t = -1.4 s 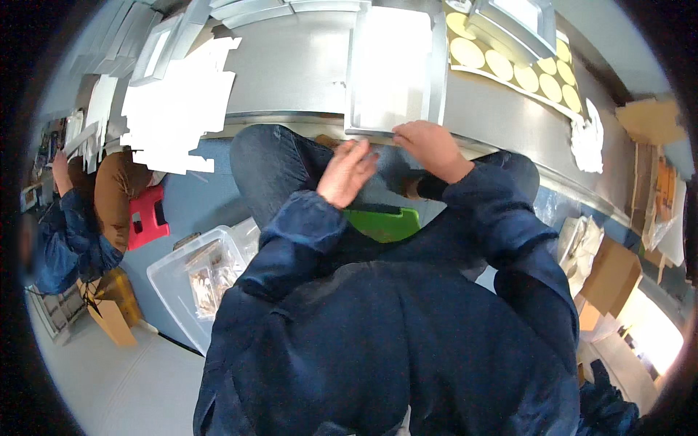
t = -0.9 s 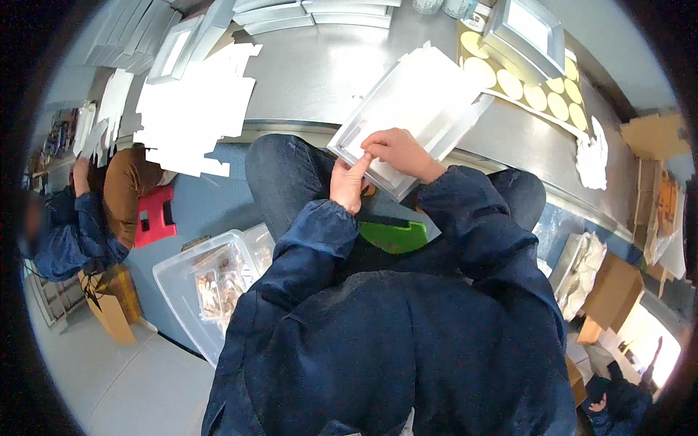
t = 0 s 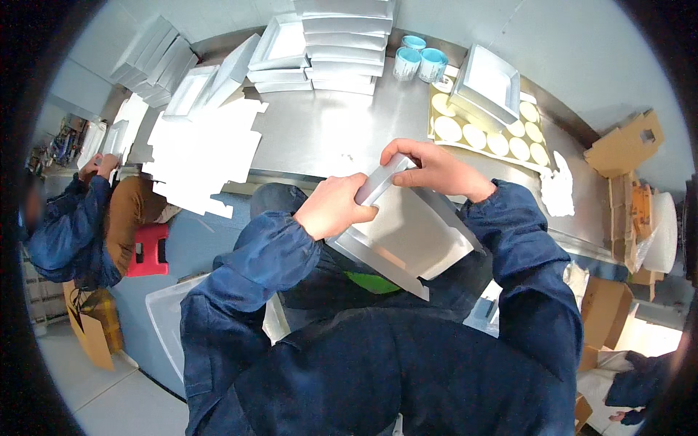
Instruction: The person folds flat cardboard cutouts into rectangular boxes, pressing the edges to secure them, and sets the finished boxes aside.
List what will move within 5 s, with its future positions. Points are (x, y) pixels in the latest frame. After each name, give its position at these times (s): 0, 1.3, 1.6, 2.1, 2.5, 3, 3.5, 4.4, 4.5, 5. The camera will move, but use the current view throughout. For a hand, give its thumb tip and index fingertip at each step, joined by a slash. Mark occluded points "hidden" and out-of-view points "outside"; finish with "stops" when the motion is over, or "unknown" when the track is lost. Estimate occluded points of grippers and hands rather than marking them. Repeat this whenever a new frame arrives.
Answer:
silver cardboard box with white interior: (406, 227) (397, 231) (390, 233) (372, 211) (378, 202) (390, 174) (400, 158) (397, 150) stops
left hand: (373, 211)/(360, 198) (341, 207)/(337, 196) (329, 194)/(324, 196) (319, 172)/(317, 175) (315, 165)/(309, 164) (351, 167)/(370, 144) (378, 194)/(382, 190) (381, 180)/(381, 182) (379, 179)/(378, 182) (341, 197)/(351, 179)
right hand: (398, 184)/(384, 166) (360, 192)/(361, 190) (351, 187)/(355, 187) (353, 165)/(356, 166) (397, 143)/(406, 109) (428, 176)/(434, 173) (432, 203)/(431, 198) (407, 186)/(411, 189) (406, 186)/(411, 189) (450, 201)/(445, 186)

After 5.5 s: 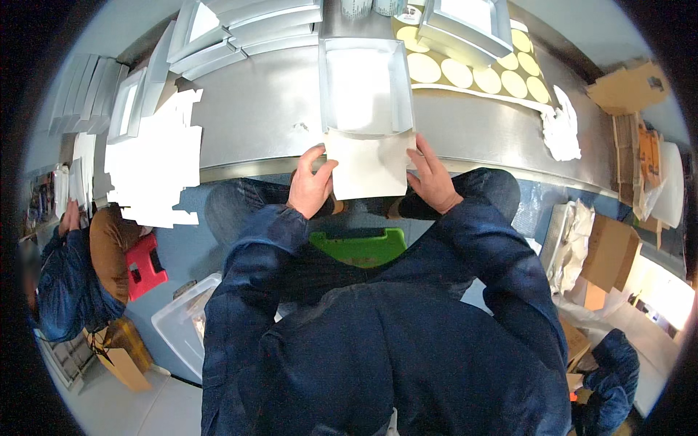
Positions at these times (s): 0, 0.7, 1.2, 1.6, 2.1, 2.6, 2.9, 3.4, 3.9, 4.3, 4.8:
left hand: (328, 175)/(334, 161) (326, 164)/(331, 144) (326, 154)/(330, 139) (328, 151)/(333, 131) (328, 152)/(334, 140) (335, 166)/(361, 148) (337, 167)/(363, 145) (345, 164)/(362, 144) (348, 163)/(361, 145) (344, 142)/(345, 134) (344, 131)/(346, 112)
right hand: (408, 176)/(403, 153) (409, 160)/(407, 136) (407, 149)/(399, 130) (406, 143)/(404, 128) (415, 149)/(400, 130) (412, 157)/(387, 140) (410, 166)/(382, 141) (405, 160)/(380, 135) (395, 163)/(375, 144) (397, 145)/(392, 132) (391, 127)/(395, 98)

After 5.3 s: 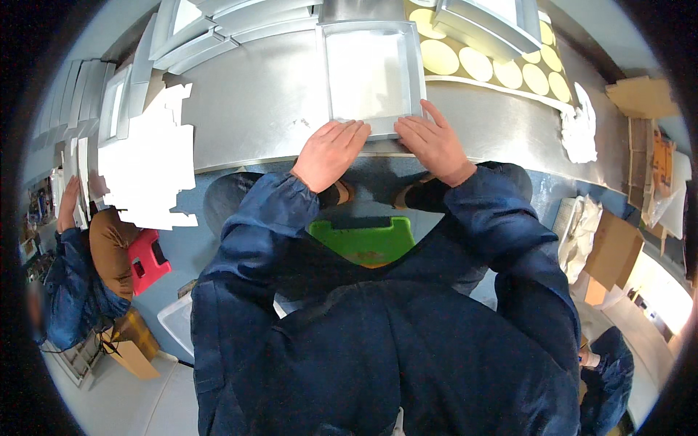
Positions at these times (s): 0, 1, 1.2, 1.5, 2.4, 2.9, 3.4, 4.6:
silver cardboard box with white interior: (372, 78) (374, 94) (377, 93) (382, 93) (397, 96) (404, 95) (404, 95) (366, 98)
left hand: (354, 146)/(366, 128) (361, 157)/(364, 151) (385, 161)/(389, 151) (388, 165)/(395, 156) (391, 162)/(396, 158) (390, 162)/(396, 157) (394, 162)/(396, 159) (351, 160)/(335, 148)
right hand: (403, 141)/(398, 124) (406, 148)/(406, 147) (409, 148)/(403, 142) (414, 134)/(409, 134) (415, 147)/(414, 144) (417, 145)/(417, 139) (426, 146)/(424, 142) (358, 101)/(351, 95)

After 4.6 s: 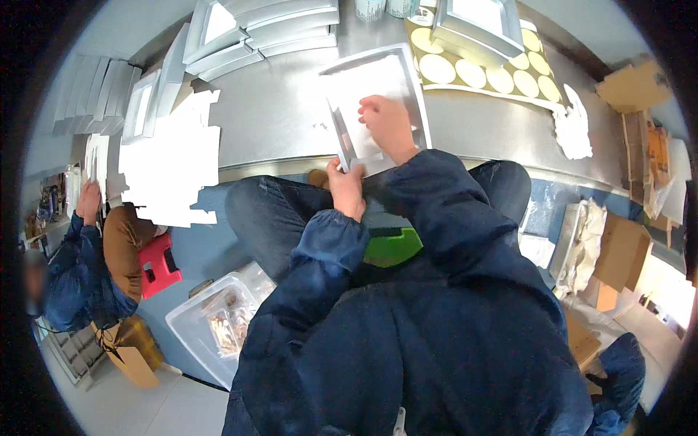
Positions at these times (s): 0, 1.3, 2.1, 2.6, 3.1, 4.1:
silver cardboard box with white interior: (374, 109) (377, 113) (379, 123) (382, 129) (374, 128) (378, 96)
left hand: (362, 165)/(347, 155) (364, 171)/(358, 156) (362, 185)/(356, 163) (358, 181)/(354, 168) (355, 186)/(352, 166) (346, 156)/(363, 131)
right hand: (367, 109)/(361, 105) (359, 165)/(356, 154) (350, 173)/(350, 170) (349, 172)/(353, 169) (353, 172)/(361, 166) (407, 150)/(391, 131)

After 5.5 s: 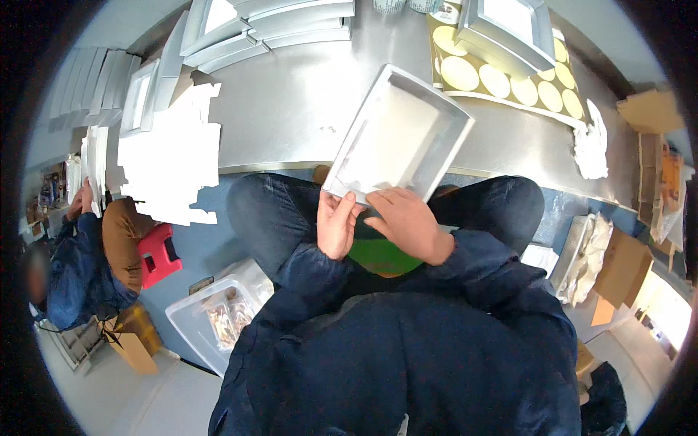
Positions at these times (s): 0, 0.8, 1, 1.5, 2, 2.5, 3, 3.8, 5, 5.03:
silver cardboard box with white interior: (397, 142) (387, 232) (381, 239) (381, 240) (379, 241) (407, 217) (400, 240) (403, 237) (392, 104) (390, 104)
left hand: (351, 192)/(338, 171) (339, 280)/(329, 258) (339, 284)/(324, 261) (337, 285)/(324, 262) (335, 284)/(335, 267) (354, 266)/(337, 231) (349, 285)/(337, 250) (348, 270)/(344, 252) (363, 167)/(370, 157) (361, 163)/(367, 155)
right hand: (378, 211)/(375, 195) (355, 273)/(355, 267) (357, 276)/(356, 272) (353, 278)/(356, 276) (353, 280)/(354, 274) (363, 242)/(362, 228) (363, 270)/(363, 264) (364, 268)/(365, 264) (394, 167)/(391, 160) (394, 164)/(391, 158)

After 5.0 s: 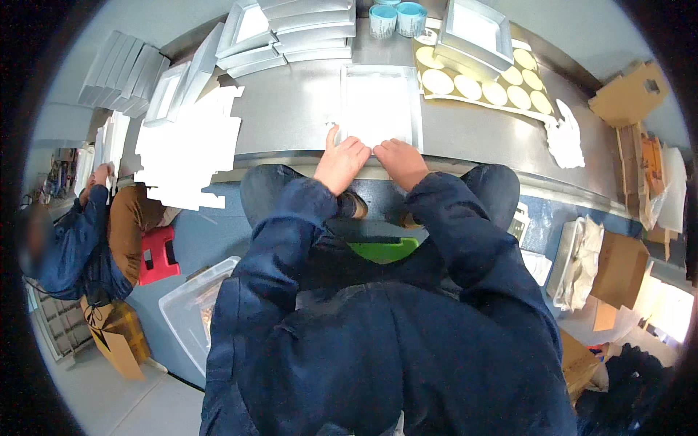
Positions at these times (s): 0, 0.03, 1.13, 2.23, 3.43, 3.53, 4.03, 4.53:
silver cardboard box with white interior: (381, 109) (379, 110) (381, 110) (383, 110) (480, 10) (474, 10) stops
flat white cardboard cutout: (189, 148) (189, 148) (189, 148) (189, 148) (189, 148) (189, 148) (195, 148) (144, 182)
left hand: (357, 160)/(363, 151) (355, 157)/(361, 151) (348, 167)/(360, 150) (349, 158)/(356, 131) (329, 152)/(324, 135) (306, 157)/(303, 142) (199, 202)/(206, 203) (108, 221)/(112, 214)
right hand: (383, 160)/(381, 155) (383, 158)/(381, 153) (395, 163)/(385, 149) (413, 151)/(413, 129) (529, 53)/(516, 56) (533, 61)/(521, 60) (496, 143)/(487, 142) (468, 134)/(458, 134)

